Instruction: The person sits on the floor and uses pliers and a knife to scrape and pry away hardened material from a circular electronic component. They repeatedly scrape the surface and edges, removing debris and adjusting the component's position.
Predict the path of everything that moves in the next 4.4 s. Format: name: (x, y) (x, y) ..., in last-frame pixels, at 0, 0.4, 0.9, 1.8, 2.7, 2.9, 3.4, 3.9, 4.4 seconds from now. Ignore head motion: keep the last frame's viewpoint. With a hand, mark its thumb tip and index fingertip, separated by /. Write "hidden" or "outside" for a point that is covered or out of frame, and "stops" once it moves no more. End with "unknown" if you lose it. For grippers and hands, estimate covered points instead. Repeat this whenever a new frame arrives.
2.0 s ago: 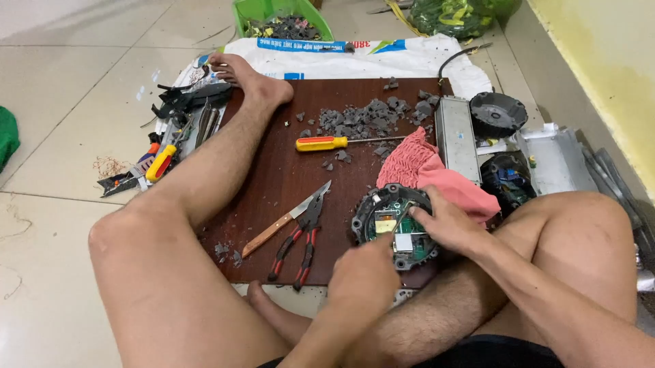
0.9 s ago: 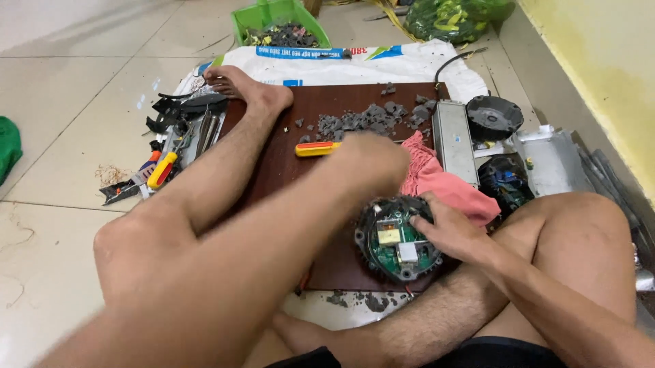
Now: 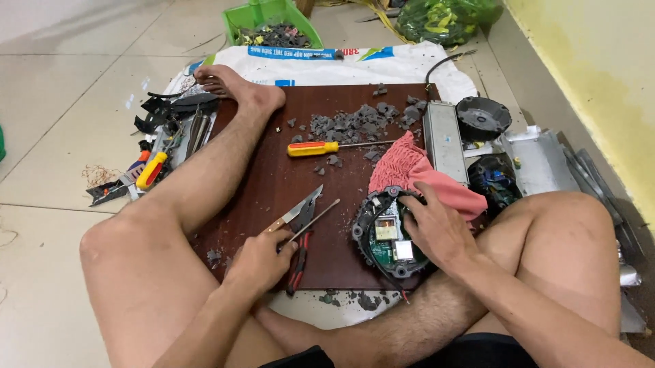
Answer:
round black housing with green circuit board: (394, 235) (395, 236) (393, 237) (380, 234) (381, 225) stops
red and black pliers: (302, 240) (302, 240) (302, 240) (299, 233) (376, 252) (378, 258) (385, 249) (393, 229) (387, 234)
blue-handled screwdriver: (299, 232) (305, 235) (280, 223) (278, 215) stops
left hand: (292, 249)/(293, 241) (294, 251)/(293, 248) (261, 220)/(261, 222) (299, 253)/(278, 239) (381, 255)/(375, 252) (383, 258)/(377, 260) (396, 241)/(400, 248) (402, 254)/(389, 257) (374, 240)/(363, 243)
right hand: (409, 215)/(402, 202) (411, 216)/(405, 206) (410, 218)/(407, 204) (398, 220)/(399, 208) (401, 226)/(401, 207) (401, 226)/(402, 208) (404, 225)/(402, 208) (410, 199)/(407, 194) (409, 188)/(408, 198)

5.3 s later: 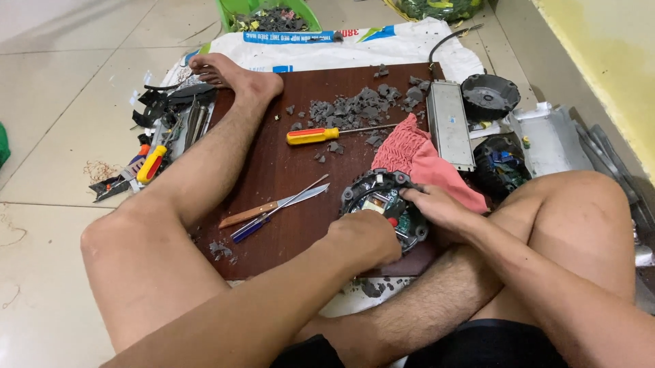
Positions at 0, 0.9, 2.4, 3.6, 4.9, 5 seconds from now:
round black housing with green circuit board: (384, 212) (373, 202) (405, 234) (401, 241) (389, 245) (388, 245)
red and black pliers: (392, 220) (379, 218) (360, 236) (330, 254) (355, 231) (354, 229)
left hand: (385, 237)/(368, 239) (367, 226)/(354, 228) (371, 223)/(369, 245) (366, 246)/(353, 246) (346, 252)/(335, 246) (346, 251)/(334, 244)
right hand: (392, 194)/(396, 203) (392, 161)/(406, 157) (415, 209)/(396, 184) (409, 218)/(390, 205) (398, 226)/(387, 220) (401, 227)/(393, 230)

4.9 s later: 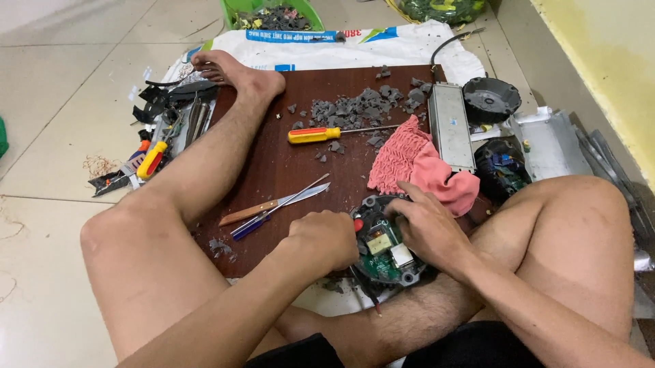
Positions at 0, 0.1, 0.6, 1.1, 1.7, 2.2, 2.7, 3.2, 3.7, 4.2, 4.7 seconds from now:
red and black pliers: (357, 225) (355, 223) (349, 230) (349, 237) (378, 246) (364, 240) (343, 250) (349, 234) (366, 230) (373, 231) hidden
left hand: (347, 246)/(336, 240) (347, 244)/(335, 238) (355, 236)/(340, 238) (361, 224)/(356, 234) (380, 223)/(381, 236) (376, 256)/(361, 264) (353, 254)/(346, 256) (356, 246)/(348, 253) (351, 250)/(338, 238) (341, 243)/(334, 246) (346, 215)/(340, 212)
right hand: (400, 222)/(388, 215) (403, 222)/(395, 225) (407, 221)/(389, 216) (408, 219)/(400, 202) (412, 221)/(401, 202) (405, 200)/(396, 210) (400, 194)/(396, 214) (401, 197)/(397, 214) (399, 194)/(395, 214) (396, 197)/(391, 212) (382, 195)/(401, 212)

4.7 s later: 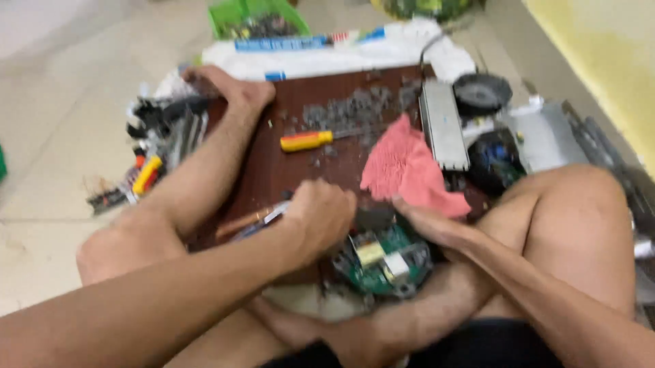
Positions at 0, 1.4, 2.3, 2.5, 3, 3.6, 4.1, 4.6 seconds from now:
round black housing with green circuit board: (383, 252) (388, 198) (384, 194) (386, 196) (396, 189) (398, 193) (391, 193) (383, 218)
left hand: (341, 218)/(335, 216) (360, 216)/(342, 209) (384, 208)/(366, 210) (385, 208)/(363, 206) (390, 197)/(376, 212) (384, 191)/(373, 209) (389, 211)/(376, 223) (351, 195)/(341, 183)
right hand: (375, 196)/(396, 213) (417, 168)/(423, 184) (425, 164)/(423, 184) (427, 160)/(419, 180) (413, 163)/(395, 174) (406, 164)/(404, 164) (398, 188)/(396, 178) (395, 168)/(410, 190)

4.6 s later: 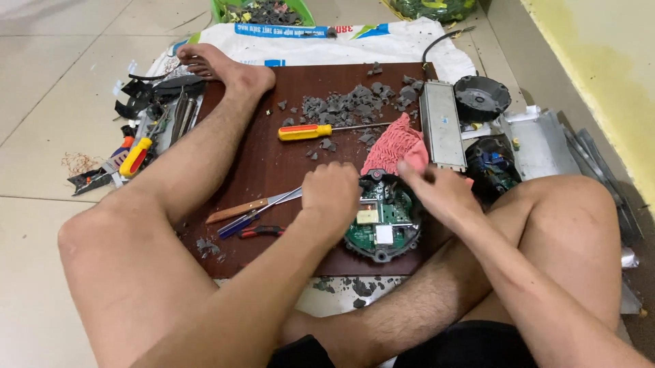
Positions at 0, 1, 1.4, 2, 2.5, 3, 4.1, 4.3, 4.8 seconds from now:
round black housing with green circuit board: (382, 217) (397, 239) (395, 235) (382, 213) (386, 208) (409, 223) (406, 224) stops
red and black pliers: (266, 233) (266, 233) (266, 233) (285, 253) (282, 239) (283, 236) (318, 196) (304, 219) (319, 195)
left hand: (351, 192)/(341, 179) (383, 215)/(372, 236) (381, 211)/(370, 226) (320, 263)/(303, 246) (264, 212)/(245, 207) (268, 248)/(264, 227) (352, 220)/(337, 208) (350, 240)/(328, 232) (349, 221)/(341, 208)
right hand: (397, 167)/(410, 190) (372, 184)/(391, 202) (381, 178)/(398, 195) (402, 174)/(410, 188) (421, 171)/(430, 187) (390, 177)/(410, 186) (388, 163)/(404, 177) (389, 164)/(404, 178) (406, 168)/(417, 189)

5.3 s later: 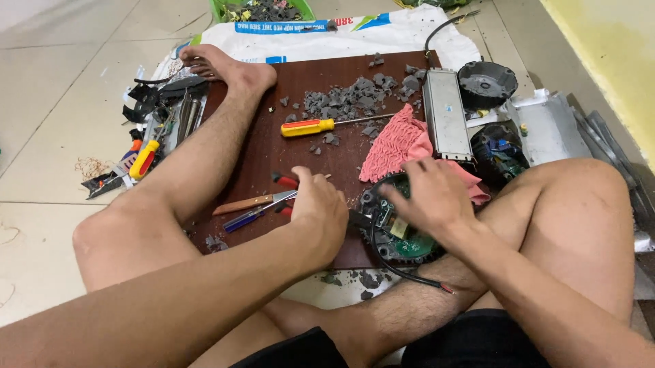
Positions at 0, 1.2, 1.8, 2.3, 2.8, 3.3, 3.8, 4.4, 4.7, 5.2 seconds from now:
red and black pliers: (312, 200) (319, 159) (314, 197) (311, 208) (318, 194) (319, 186) (308, 183) (283, 201) (284, 220) (284, 235)
left hand: (333, 215)/(326, 202) (338, 189)/(335, 170) (307, 224)/(317, 209) (343, 212)/(333, 205) (349, 213)/(338, 206) (350, 216)/(340, 202) (340, 210)/(331, 200) (274, 224)/(276, 224) (275, 238)/(274, 240) (257, 218)/(250, 205)
right hand: (386, 181)/(402, 170) (369, 217)/(388, 173) (372, 230)/(384, 172) (390, 240)/(389, 176) (385, 233)/(398, 172) (382, 231)/(394, 173) (376, 220)/(392, 167) (380, 209)/(402, 164) (380, 213)/(396, 168) (376, 210)/(384, 177)

